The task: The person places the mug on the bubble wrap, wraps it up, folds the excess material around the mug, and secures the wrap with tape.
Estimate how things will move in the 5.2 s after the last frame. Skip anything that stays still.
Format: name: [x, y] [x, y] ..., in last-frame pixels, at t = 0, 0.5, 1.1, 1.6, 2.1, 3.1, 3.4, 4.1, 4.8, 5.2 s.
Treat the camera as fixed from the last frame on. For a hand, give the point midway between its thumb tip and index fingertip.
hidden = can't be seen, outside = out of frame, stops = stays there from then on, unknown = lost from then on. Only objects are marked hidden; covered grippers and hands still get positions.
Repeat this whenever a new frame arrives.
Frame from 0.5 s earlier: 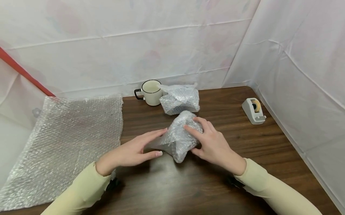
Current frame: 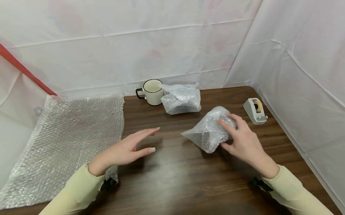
bubble-wrapped bundle: [212, 130] [223, 111] [220, 99] [220, 96] stops
bubble wrap sheet: [73, 142] [73, 142] [73, 142] [73, 142] [76, 143] [130, 151] [149, 151] [160, 157] [167, 157] [167, 157]
left hand: [152, 139] [152, 140] [152, 140] [137, 132] [89, 139] [131, 146] [141, 149] [152, 153] [136, 93] [138, 91]
right hand: [216, 132] [226, 113] [226, 96] [230, 93] [243, 105] [223, 112] [217, 114] [192, 144] [204, 144] [203, 143]

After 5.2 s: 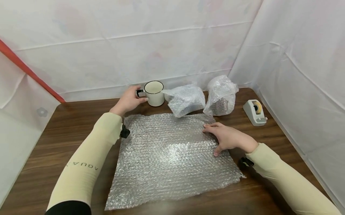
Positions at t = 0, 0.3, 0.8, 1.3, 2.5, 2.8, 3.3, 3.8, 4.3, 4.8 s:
white mug with black handle: [154, 94] [150, 94] [147, 89] [164, 126] [173, 135] stops
left hand: [139, 93] [138, 99] [133, 98] [143, 129] [143, 130] [122, 117] [135, 116] [153, 119] [162, 133] [157, 136]
right hand: [203, 143] [204, 144] [203, 144] [203, 143] [204, 146] [204, 146] [204, 146] [203, 146] [203, 145] [221, 149]

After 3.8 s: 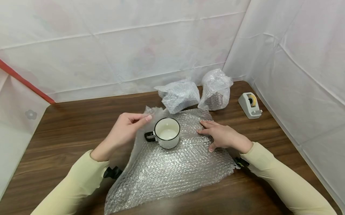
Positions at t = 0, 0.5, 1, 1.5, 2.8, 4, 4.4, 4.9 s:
bubble wrap sheet: [169, 155] [171, 158] [170, 158] [165, 157] [159, 155] [157, 155] [158, 155] [156, 158]
white mug with black handle: [167, 133] [167, 133] [167, 133] [167, 133] [167, 133] [170, 139] [170, 141] [171, 143]
left hand: [147, 118] [157, 131] [152, 134] [149, 135] [152, 135] [154, 141] stops
right hand: [199, 142] [199, 141] [217, 145] [208, 144] [194, 110] [200, 133] [199, 135] [185, 137]

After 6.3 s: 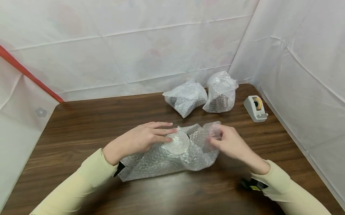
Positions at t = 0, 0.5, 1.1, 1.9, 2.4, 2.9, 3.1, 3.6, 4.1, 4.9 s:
bubble wrap sheet: [171, 154] [174, 155] [173, 155] [168, 156] [168, 158] [167, 157] [167, 157] [168, 158] [168, 159] [159, 156]
left hand: [158, 139] [167, 147] [172, 145] [173, 146] [175, 148] [171, 145] [170, 145] [165, 146] [168, 153] [120, 144]
right hand: [204, 139] [224, 143] [221, 138] [192, 129] [192, 144] [187, 152] [187, 154] [196, 156] [190, 150] [179, 153]

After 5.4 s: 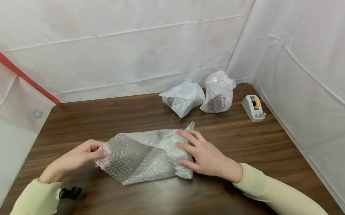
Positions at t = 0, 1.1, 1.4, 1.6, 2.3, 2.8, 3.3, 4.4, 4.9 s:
bubble wrap sheet: [151, 155] [167, 152] [168, 152] [169, 152] [169, 151] [169, 151] [169, 151] hidden [169, 152]
left hand: [100, 157] [172, 142] [175, 149] [176, 149] [178, 154] stops
right hand: [172, 154] [171, 143] [174, 141] [177, 141] [244, 105] [255, 109] [255, 109] [264, 124] [258, 128]

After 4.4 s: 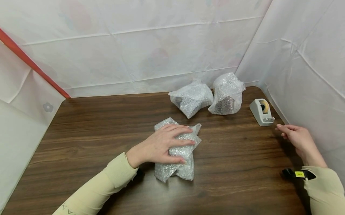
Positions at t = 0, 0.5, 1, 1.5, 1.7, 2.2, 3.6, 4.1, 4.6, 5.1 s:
bubble wrap sheet: hidden [177, 151] [177, 151] [177, 151] [177, 151] [177, 151] [177, 150] [177, 150] [176, 147] [166, 138]
strip of clear tape: [274, 123] [270, 127] [268, 131] [234, 135] [212, 142] [191, 146] hidden hidden hidden hidden
right hand: [273, 128] [267, 132] [267, 136] [234, 138] [211, 146] [189, 152] [192, 151] [191, 150] [191, 157] [180, 151]

